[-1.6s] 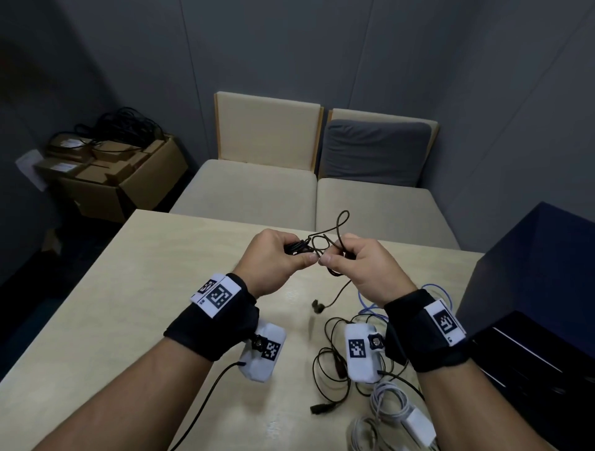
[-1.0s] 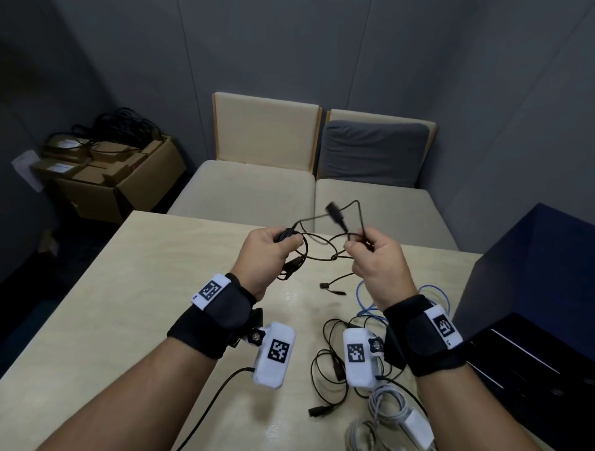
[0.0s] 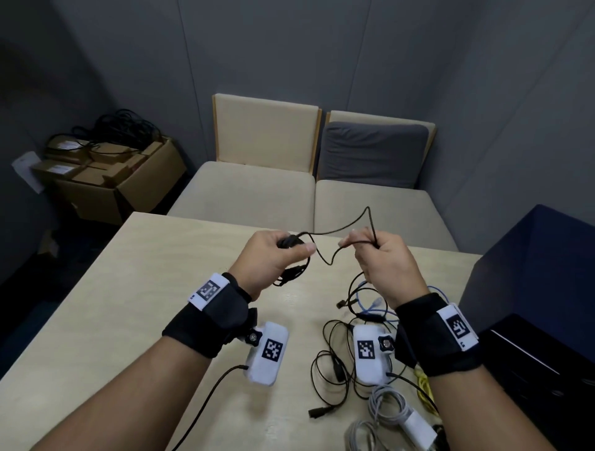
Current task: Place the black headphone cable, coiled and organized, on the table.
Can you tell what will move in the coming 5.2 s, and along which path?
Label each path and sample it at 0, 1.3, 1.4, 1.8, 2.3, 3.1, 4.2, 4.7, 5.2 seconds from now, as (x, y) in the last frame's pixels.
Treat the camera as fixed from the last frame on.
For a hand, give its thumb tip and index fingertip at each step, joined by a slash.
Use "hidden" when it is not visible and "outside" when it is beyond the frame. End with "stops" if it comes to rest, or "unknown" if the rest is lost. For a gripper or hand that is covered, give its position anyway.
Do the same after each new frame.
black headphone cable with red switch: (307, 249) (318, 278) (316, 273) (296, 248) (265, 230) (309, 240) (319, 253) (273, 224) (262, 211)
left hand: (313, 246)/(302, 255) (318, 267)/(327, 275) (312, 262)/(319, 270) (281, 238)/(284, 251) (243, 194)/(246, 215) (289, 211)/(304, 226) (301, 211)/(316, 228) (254, 189)/(272, 183) (267, 203)/(258, 178)
right hand: (352, 233)/(341, 246) (328, 259)/(332, 261) (333, 253)/(339, 258) (386, 230)/(396, 228) (347, 269)/(353, 246) (316, 215)/(304, 224) (327, 221)/(311, 218) (306, 276)/(294, 277) (285, 292)/(282, 295)

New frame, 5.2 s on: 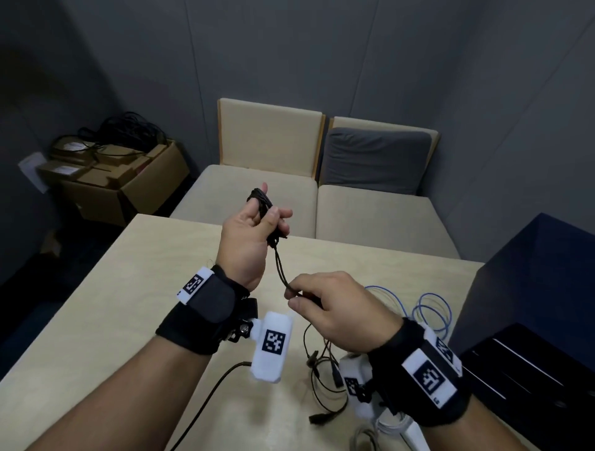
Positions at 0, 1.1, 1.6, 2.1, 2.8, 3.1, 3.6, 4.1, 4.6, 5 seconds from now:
black headphone cable with red switch: (267, 216) (296, 229) (272, 199) (323, 241) (318, 256) (319, 258) (313, 255) (315, 250) (320, 247) (322, 247)
left hand: (273, 208)/(263, 184) (294, 210)/(310, 197) (285, 205)/(275, 171) (309, 237)/(311, 270) (306, 230)/(312, 238) (309, 238)/(310, 229) (294, 228)/(313, 227) (290, 225)/(308, 223) (295, 221)/(312, 216) (302, 223)/(318, 214)
right hand: (289, 297)/(286, 300) (327, 250)/(319, 259) (299, 294)/(292, 291) (322, 246)/(317, 235) (324, 242)/(324, 230) (327, 242)/(322, 228) (329, 247)/(323, 237) (341, 246)/(337, 251) (348, 231)/(345, 230) (337, 234)/(334, 228)

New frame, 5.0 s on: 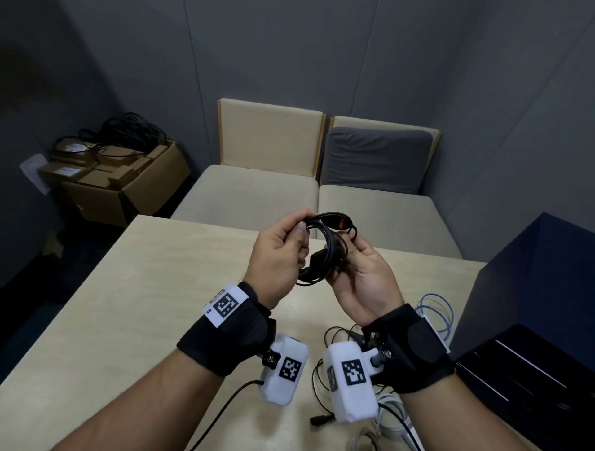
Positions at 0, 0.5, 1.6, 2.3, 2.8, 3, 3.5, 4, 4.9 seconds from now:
black headphone cable with red switch: (322, 249) (326, 255) (332, 253) (326, 249) (323, 249) (322, 249) (322, 254) (328, 273) (328, 254)
left hand: (301, 224)/(318, 215) (305, 228)/(323, 221) (312, 229)/(330, 223) (305, 222)/(325, 216) (303, 221)/(319, 217) (305, 221)/(320, 216) (311, 230)/(327, 228) (319, 246)/(335, 242) (311, 227)/(329, 224)
right hand: (337, 236)/(333, 229) (329, 246)/(318, 231) (364, 228)/(369, 232) (342, 233)/(347, 238) (323, 247)/(316, 243) (347, 233)/(341, 230) (305, 275)/(305, 247) (318, 247)/(325, 232) (354, 244)/(364, 242)

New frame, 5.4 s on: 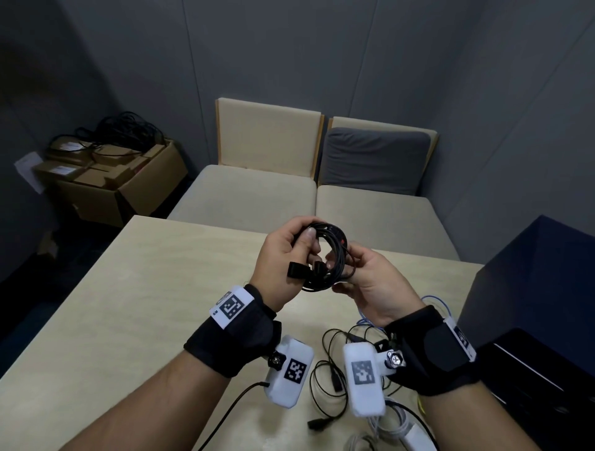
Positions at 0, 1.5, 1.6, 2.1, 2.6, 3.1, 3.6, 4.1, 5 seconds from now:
black headphone cable with red switch: (324, 258) (320, 250) (323, 251) (317, 248) (307, 243) (326, 250) (324, 263) (326, 266) (323, 252)
left hand: (310, 230)/(325, 225) (314, 222)/(323, 218) (311, 220)/(322, 220) (303, 219)/(315, 221) (304, 222)/(309, 225) (309, 228)/(313, 225) (311, 249)/(318, 240) (315, 247)/(325, 238) (306, 228)/(315, 220)
right hand: (326, 269)/(330, 253) (331, 258)/(337, 243) (326, 262)/(336, 246) (352, 241)/(352, 230) (296, 289)/(286, 255) (387, 228)/(384, 228) (417, 215)/(408, 225) (380, 231)/(383, 230) (351, 250)/(343, 257)

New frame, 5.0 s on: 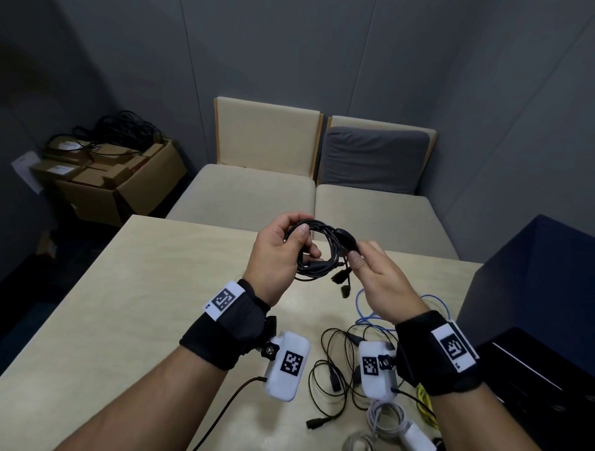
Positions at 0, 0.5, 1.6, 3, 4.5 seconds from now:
black headphone cable with red switch: (322, 251) (325, 251) (322, 241) (316, 255) (294, 413)
left hand: (304, 227)/(313, 220) (303, 229)/(312, 221) (299, 224)/(309, 218) (295, 242)/(302, 241) (288, 397)/(286, 393)
right hand: (349, 250)/(341, 257) (353, 254)/(348, 261) (320, 258)/(355, 223) (360, 270)/(363, 269) (296, 412)/(307, 414)

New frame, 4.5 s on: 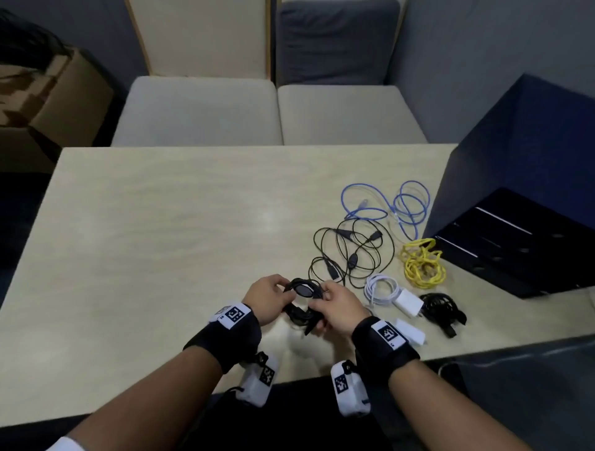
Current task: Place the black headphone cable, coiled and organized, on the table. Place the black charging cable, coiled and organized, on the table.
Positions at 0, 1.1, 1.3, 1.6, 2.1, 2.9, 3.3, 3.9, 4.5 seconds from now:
black headphone cable with red switch: (303, 301) (290, 333) stops
thin black charging cable: (351, 249) (351, 249) (351, 249) (351, 249) (351, 249) (366, 253) (349, 196) (184, 173) (171, 156)
left hand: (293, 291)/(292, 289) (279, 321)/(267, 315) (275, 316)/(263, 312) (273, 291)/(268, 287) (300, 268)/(300, 257) (321, 239)/(309, 221) (327, 196)/(326, 171) (173, 106)/(191, 111) (171, 90)/(189, 105)
right hand: (305, 300)/(314, 300) (303, 317)/(306, 307) (311, 312)/(314, 311) (319, 294)/(322, 298) (365, 269)/(369, 266) (356, 203)/(357, 201) (376, 67)/(381, 50) (338, 102)/(337, 104) (257, 130)/(253, 132)

